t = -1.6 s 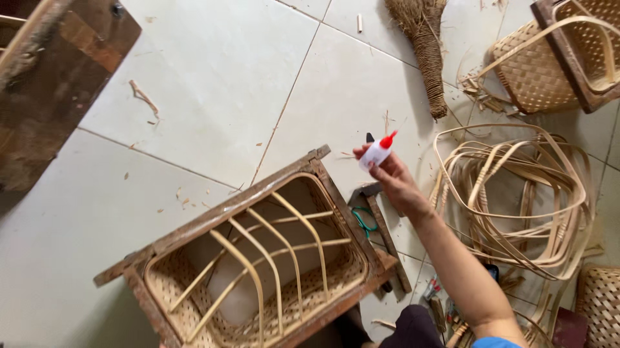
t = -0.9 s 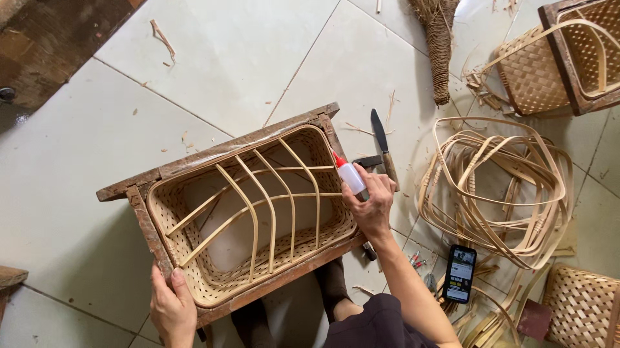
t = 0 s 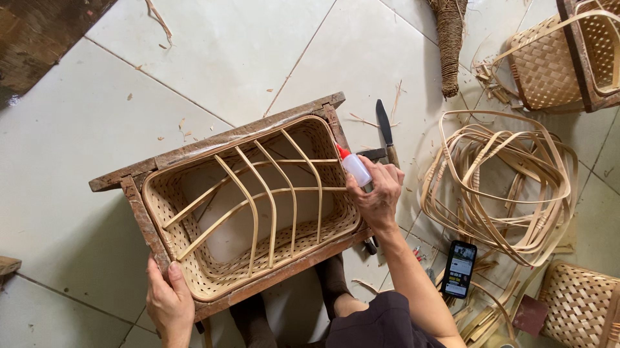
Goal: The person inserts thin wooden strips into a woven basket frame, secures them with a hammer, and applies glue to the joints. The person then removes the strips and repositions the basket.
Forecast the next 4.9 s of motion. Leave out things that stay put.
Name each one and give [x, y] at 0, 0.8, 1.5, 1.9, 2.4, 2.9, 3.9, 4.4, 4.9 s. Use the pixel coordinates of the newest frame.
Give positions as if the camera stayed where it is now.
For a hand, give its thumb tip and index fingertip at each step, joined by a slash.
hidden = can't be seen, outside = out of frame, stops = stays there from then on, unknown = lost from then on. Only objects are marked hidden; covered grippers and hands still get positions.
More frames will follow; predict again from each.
white glue bottle with red nozzle: [355, 168] [363, 178] [366, 188] [368, 192] [375, 202] [381, 214] [388, 233] [386, 233] [396, 242]
right hand: [350, 176]/[360, 157] [357, 185]/[367, 166] [362, 194]/[371, 176] [364, 199]/[373, 180] [368, 209]/[379, 190] [375, 220]/[384, 202] [384, 237]/[392, 219] [381, 238]/[390, 220] [389, 253]/[394, 228]

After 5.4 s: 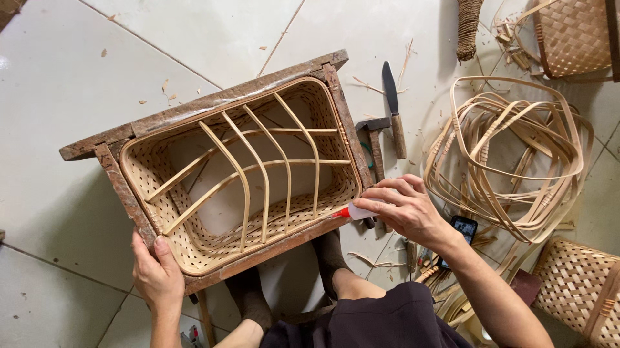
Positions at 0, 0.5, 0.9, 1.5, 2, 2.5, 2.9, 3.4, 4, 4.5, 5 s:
white glue bottle with red nozzle: [358, 211] [375, 204] [341, 217] [325, 218] [332, 213] [306, 222] [317, 216] [283, 228] [273, 231] [256, 235] [273, 229]
left hand: [160, 239]/[137, 226] [159, 238]/[137, 224] [159, 237]/[138, 224] [160, 236]/[140, 223] [162, 235]/[140, 221] [162, 232]/[140, 218] [161, 231]/[139, 218] stops
right hand: [377, 216]/[356, 200] [393, 208]/[373, 195] [359, 222]/[339, 207] [352, 228]/[320, 207] [358, 210]/[326, 200] [336, 215]/[299, 211] [341, 218]/[308, 207] [309, 221]/[275, 218] [302, 226]/[268, 219] [283, 230]/[248, 226] [298, 222]/[264, 217]

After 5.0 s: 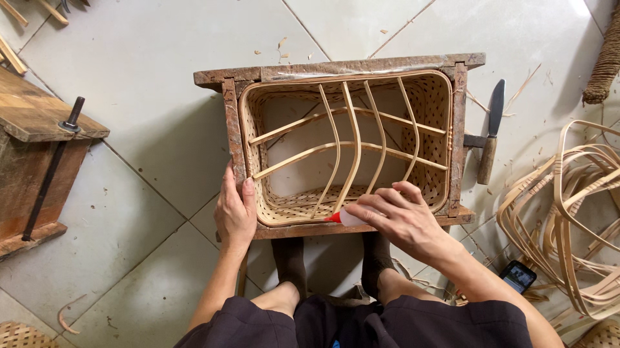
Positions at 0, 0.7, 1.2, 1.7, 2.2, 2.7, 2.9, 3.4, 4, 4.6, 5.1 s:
white glue bottle with red nozzle: [350, 217] [317, 216] [406, 196] [307, 242] [255, 238] [253, 234] [255, 237] [257, 253] [248, 215] stops
left hand: [248, 179]/[229, 161] [249, 177]/[230, 158] [238, 185]/[232, 166] [222, 189]/[227, 174] stops
right hand: [375, 218]/[346, 203] [341, 220]/[314, 203] [407, 216]/[399, 180] [310, 268]/[301, 222] [258, 245]/[249, 245] [256, 241]/[247, 241] [258, 243]/[248, 242] [260, 261]/[251, 260] [252, 221]/[240, 221] stops

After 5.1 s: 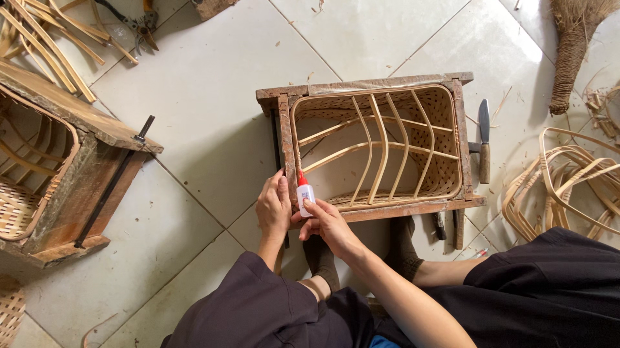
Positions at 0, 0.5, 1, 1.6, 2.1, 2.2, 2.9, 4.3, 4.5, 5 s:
white glue bottle with red nozzle: [305, 197] [306, 203] [306, 204] [303, 208] [304, 204] [304, 204] [306, 208] [302, 164] stops
right hand: [309, 200]/[297, 206] [311, 207]/[300, 214] [310, 207]/[299, 213] [306, 211]/[296, 216] [308, 208]/[298, 214] [308, 208]/[299, 214] [309, 212]/[301, 220] [306, 165]/[296, 173] stops

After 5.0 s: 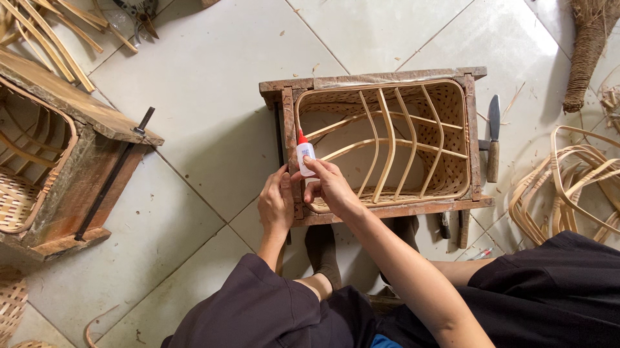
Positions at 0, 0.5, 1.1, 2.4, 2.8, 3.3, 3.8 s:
white glue bottle with red nozzle: [306, 157] [306, 157] [308, 167] [367, 73] [365, 76] [379, 73] [383, 74]
right hand: [309, 158]/[299, 169] [310, 158]/[298, 167] [313, 170]/[301, 179] [373, 88]/[366, 60] [375, 87]/[364, 63] [387, 86]/[378, 59] [392, 88]/[383, 62]

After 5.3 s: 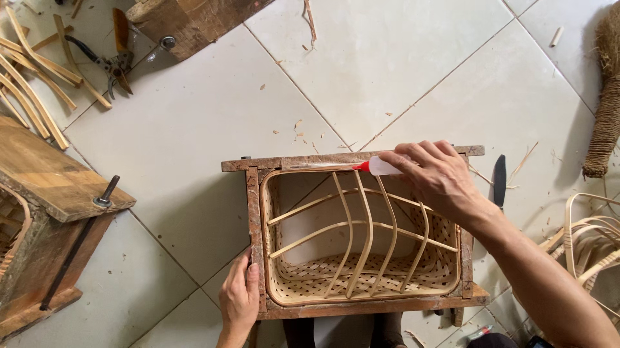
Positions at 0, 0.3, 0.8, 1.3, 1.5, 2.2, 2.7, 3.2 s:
white glue bottle with red nozzle: [383, 166] [398, 166] [405, 166] [418, 165] [425, 166] [445, 166] [459, 166] [474, 164]
left hand: [252, 266]/[250, 252] [252, 266]/[249, 251] [250, 267]/[248, 252] [248, 269]/[246, 256] [249, 269]/[247, 255] [247, 270]/[245, 256] [245, 271]/[241, 258] [243, 272]/[240, 259]
right hand: [395, 177]/[381, 149] [411, 176]/[396, 150] [419, 176]/[404, 152] [430, 177]/[417, 151] [437, 176]/[423, 151] [456, 176]/[443, 152] [469, 175]/[457, 153] [485, 174]/[472, 151]

